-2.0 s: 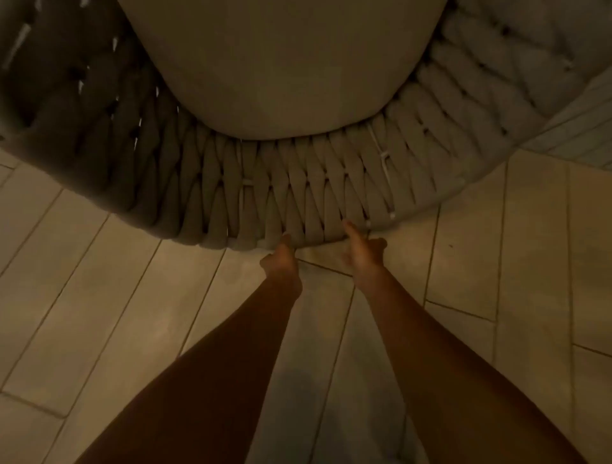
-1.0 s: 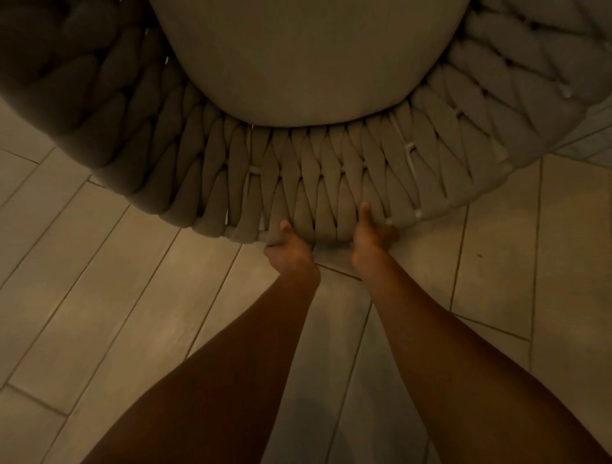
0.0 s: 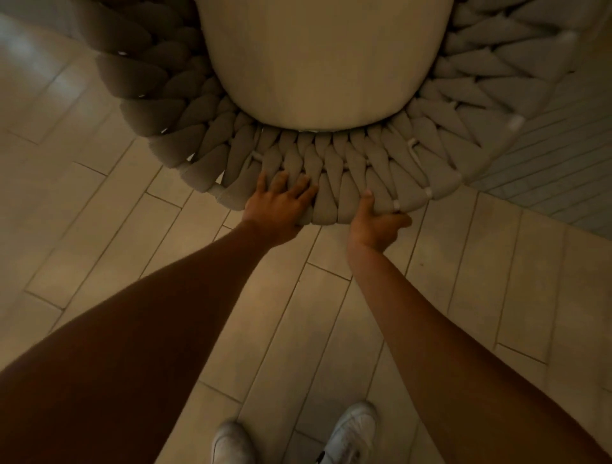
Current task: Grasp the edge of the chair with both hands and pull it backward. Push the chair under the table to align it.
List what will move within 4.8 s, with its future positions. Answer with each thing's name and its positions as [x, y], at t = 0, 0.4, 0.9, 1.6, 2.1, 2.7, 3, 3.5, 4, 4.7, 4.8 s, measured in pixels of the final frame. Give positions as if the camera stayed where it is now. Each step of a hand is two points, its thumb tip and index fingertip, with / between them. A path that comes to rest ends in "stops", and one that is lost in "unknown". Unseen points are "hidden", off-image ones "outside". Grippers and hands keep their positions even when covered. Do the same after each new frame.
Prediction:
grey woven armchair with beige cushion: [323, 91] [323, 32] outside outside outside outside outside outside outside outside outside
left hand: [303, 223]/[314, 182] [295, 195]/[312, 147] [295, 101]/[193, 60] outside outside outside outside outside outside outside outside
right hand: [367, 192]/[393, 207] [338, 205]/[355, 141] [364, 101]/[352, 83] outside outside outside outside outside outside outside outside

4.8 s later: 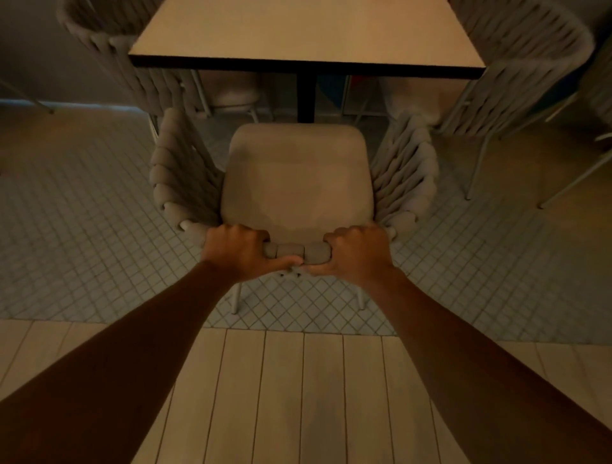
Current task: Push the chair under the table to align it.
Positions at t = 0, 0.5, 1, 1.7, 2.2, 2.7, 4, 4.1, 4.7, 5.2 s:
grey woven armchair with beige cushion: [297, 191] [285, 182] [283, 192] [295, 177] [291, 151] [292, 142] [316, 144] [317, 145] [315, 143] [316, 137]
left hand: [299, 253]/[265, 243] [257, 216]/[239, 190] [239, 235]/[234, 225] [249, 218]/[250, 209] [256, 181]/[254, 184] [288, 173]/[270, 181] [240, 169]/[203, 166] [241, 167]/[203, 166] [300, 199]/[275, 186] [302, 195]/[273, 194]
right hand: [298, 262]/[336, 250] [298, 223]/[315, 229] [324, 236]/[331, 232] [333, 226]/[338, 219] [335, 181]/[338, 185] [315, 204]/[342, 189] [399, 176]/[437, 165] [399, 176]/[438, 164] [320, 196]/[338, 194] [322, 199]/[348, 199]

